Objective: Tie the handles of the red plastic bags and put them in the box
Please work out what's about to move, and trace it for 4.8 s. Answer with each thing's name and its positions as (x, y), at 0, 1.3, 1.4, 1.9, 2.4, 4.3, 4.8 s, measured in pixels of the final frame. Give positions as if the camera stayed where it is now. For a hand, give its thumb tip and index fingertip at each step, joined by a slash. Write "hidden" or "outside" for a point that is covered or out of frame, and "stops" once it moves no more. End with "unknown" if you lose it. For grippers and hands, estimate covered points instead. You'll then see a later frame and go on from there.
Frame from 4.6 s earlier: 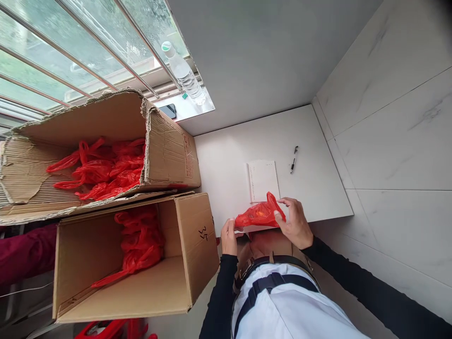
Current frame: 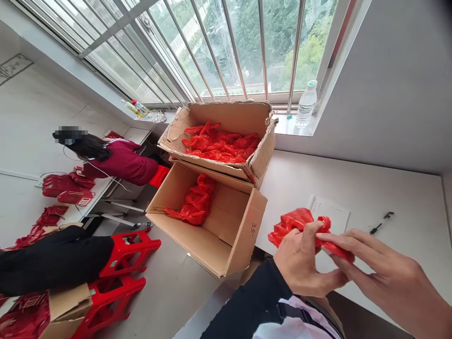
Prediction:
red plastic bag: (295, 229) (304, 261) (305, 264) (294, 241) (247, 231) (221, 198) (221, 198)
left hand: (339, 268)/(329, 229) (304, 234)/(313, 227) (303, 237)/(312, 233) (252, 239)/(259, 241) (227, 250)/(221, 228) (177, 287)/(180, 287) (161, 286)/(163, 286)

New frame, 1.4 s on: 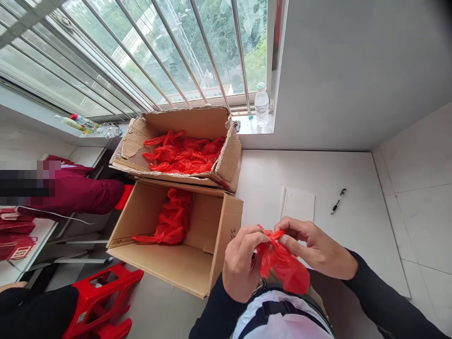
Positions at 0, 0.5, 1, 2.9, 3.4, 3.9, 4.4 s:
red plastic bag: (284, 264) (272, 243) (225, 245) (199, 212) stops
left hand: (268, 247)/(273, 244) (218, 264)/(225, 266) (193, 285)/(184, 260) (164, 325)/(169, 324) (145, 332)/(147, 331) (134, 252)/(136, 249) (140, 266)/(143, 264)
right hand: (282, 239)/(279, 247) (314, 232)/(316, 251) (242, 253)/(238, 279) unknown

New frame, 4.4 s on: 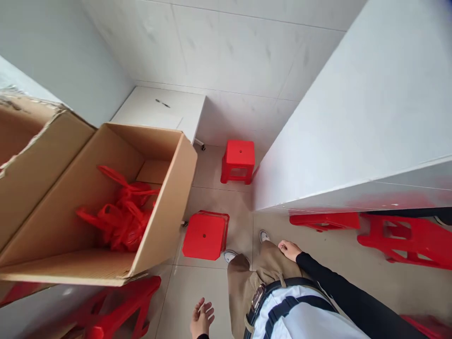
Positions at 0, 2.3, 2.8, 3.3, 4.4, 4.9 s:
bunch of red plastic bags: hidden (425, 135) (425, 135) (415, 137) (447, 167) outside
right hand: (276, 248)/(277, 246) (447, 215)/(444, 215) (450, 140)/outside (429, 136)/(427, 134) outside outside

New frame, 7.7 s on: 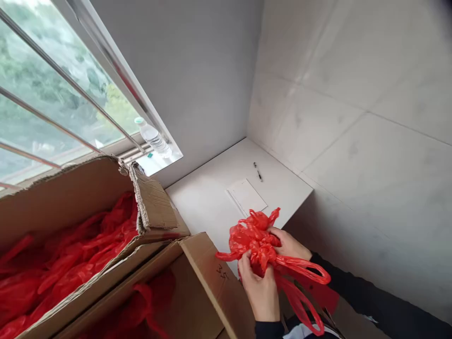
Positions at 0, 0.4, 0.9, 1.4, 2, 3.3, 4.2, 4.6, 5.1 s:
bunch of red plastic bags: (256, 241) (260, 204) (274, 188) (254, 189) (263, 168) (264, 177) (267, 167) (267, 176) (267, 176)
red plastic bag: hidden hidden hidden hidden hidden hidden hidden (261, 182) (249, 206)
left hand: (266, 263)/(255, 248) (270, 217)/(261, 209) (279, 198)/(277, 187) (257, 203)/(253, 194) (267, 179)/(264, 170) (242, 201)/(235, 197) (265, 194)/(261, 188) (267, 189)/(261, 189) (244, 218)/(243, 212)
right hand: (265, 247)/(260, 236) (267, 208)/(264, 205) (285, 194)/(285, 190) (258, 194)/(256, 191) (269, 174)/(268, 173) (275, 178)/(274, 176) (282, 159)/(278, 158) (283, 186)/(274, 182) (270, 192)/(262, 185)

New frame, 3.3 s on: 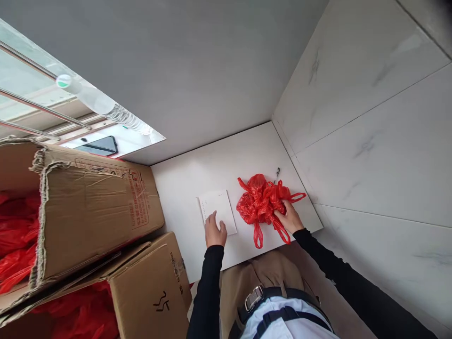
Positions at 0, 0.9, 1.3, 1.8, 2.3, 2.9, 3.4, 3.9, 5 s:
bunch of red plastic bags: (263, 201) (268, 200) (257, 224) stops
red plastic bag: hidden hidden (244, 238) (189, 318) (209, 315) (210, 315) (221, 295) (234, 287) (228, 229)
left hand: (222, 223)/(218, 212) (250, 232)/(250, 220) (246, 256)/(243, 236) outside/(187, 301) (206, 315)/(192, 271) (164, 336)/(182, 298) (196, 296)/(209, 276) (214, 275)/(223, 257) (214, 266)/(215, 248)
right hand: (275, 210)/(276, 202) (294, 203)/(291, 193) (267, 275)/(259, 251) (224, 332)/(221, 298) outside/(220, 315) (247, 287)/(247, 277) (241, 273)/(243, 271) unknown

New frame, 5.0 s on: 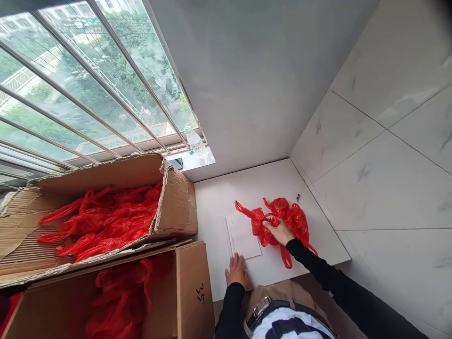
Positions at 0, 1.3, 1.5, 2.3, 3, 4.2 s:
red plastic bag: (262, 226) (260, 259) (263, 262) (251, 245) (266, 256) (259, 257)
left hand: (242, 272)/(243, 257) (260, 236)/(257, 250) (263, 241)/(261, 254) (241, 238)/(243, 239) (257, 255)/(259, 245) (255, 258)/(251, 253)
right hand: (264, 221)/(264, 223) (260, 254)/(256, 258) (262, 264)/(258, 267) (269, 253)/(266, 244) (274, 236)/(270, 240) (263, 252)/(259, 248)

